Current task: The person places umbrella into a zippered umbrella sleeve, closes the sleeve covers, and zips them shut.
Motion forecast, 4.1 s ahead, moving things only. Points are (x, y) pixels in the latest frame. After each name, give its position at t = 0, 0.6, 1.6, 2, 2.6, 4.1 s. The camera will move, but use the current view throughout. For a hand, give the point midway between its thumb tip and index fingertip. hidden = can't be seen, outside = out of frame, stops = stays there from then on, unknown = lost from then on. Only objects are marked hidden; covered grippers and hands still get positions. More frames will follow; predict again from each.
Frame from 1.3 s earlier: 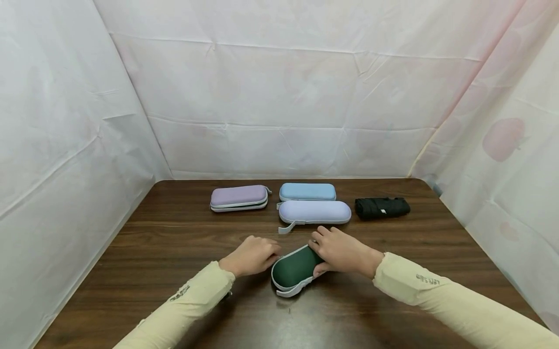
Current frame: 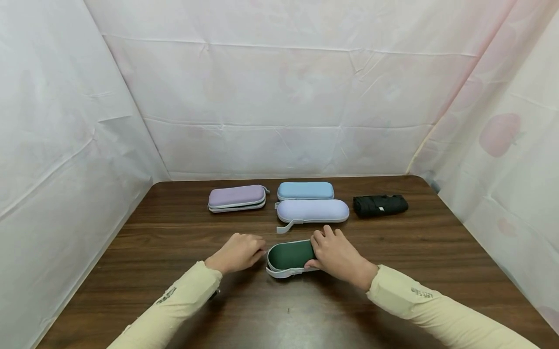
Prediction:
dark green zippered case: (307, 255) (308, 254) (309, 253) (309, 254) (310, 254) (312, 234)
left hand: (261, 255) (258, 262) (269, 277) (275, 277) (269, 264) (278, 237)
right hand: (310, 255) (310, 255) (310, 255) (310, 256) (328, 254) (335, 234)

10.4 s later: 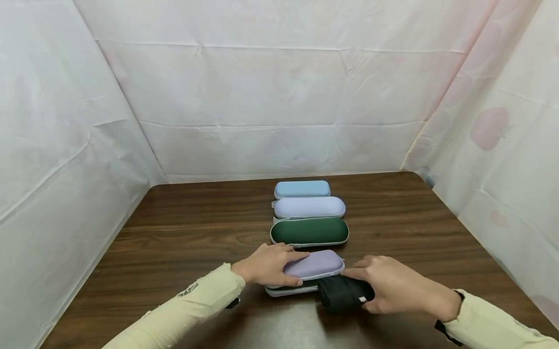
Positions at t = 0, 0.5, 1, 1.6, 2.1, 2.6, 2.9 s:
black folded umbrella: (355, 294) (349, 293) (341, 291) (339, 274) (321, 280) (310, 282) (307, 285)
right hand: (353, 289) (345, 297) (336, 293) (338, 278) (320, 281) (310, 282) (309, 286)

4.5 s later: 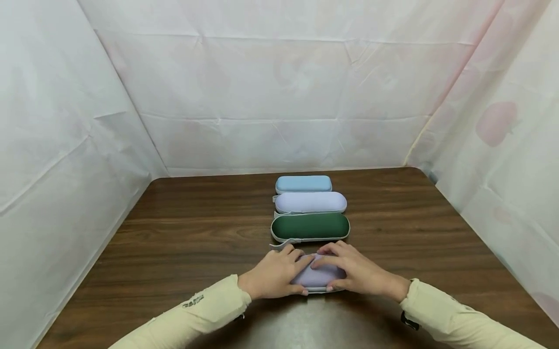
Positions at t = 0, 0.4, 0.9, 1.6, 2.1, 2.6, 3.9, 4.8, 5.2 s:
purple rectangular zippered case: (310, 273) (310, 274) (310, 271) (311, 268) (314, 273) (317, 279) (314, 288) stops
left hand: (311, 276) (278, 265) (269, 290) (269, 288) (275, 288) (281, 288) (278, 292) (272, 299) (269, 298)
right hand: (319, 282) (319, 283) (318, 280) (317, 276) (316, 283) (316, 270) (310, 278) (320, 285) (317, 281)

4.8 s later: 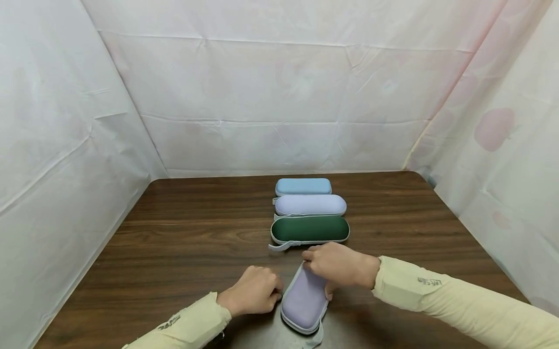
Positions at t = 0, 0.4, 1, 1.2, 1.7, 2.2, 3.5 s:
purple rectangular zippered case: (310, 293) (310, 289) (314, 285) (315, 284) (316, 281) (318, 280) (320, 278)
left hand: (272, 301) (269, 300) (263, 294) (263, 295) (263, 298) (269, 308) (287, 281)
right hand: (320, 287) (316, 283) (321, 285) (321, 284) (321, 282) (321, 281) (345, 278)

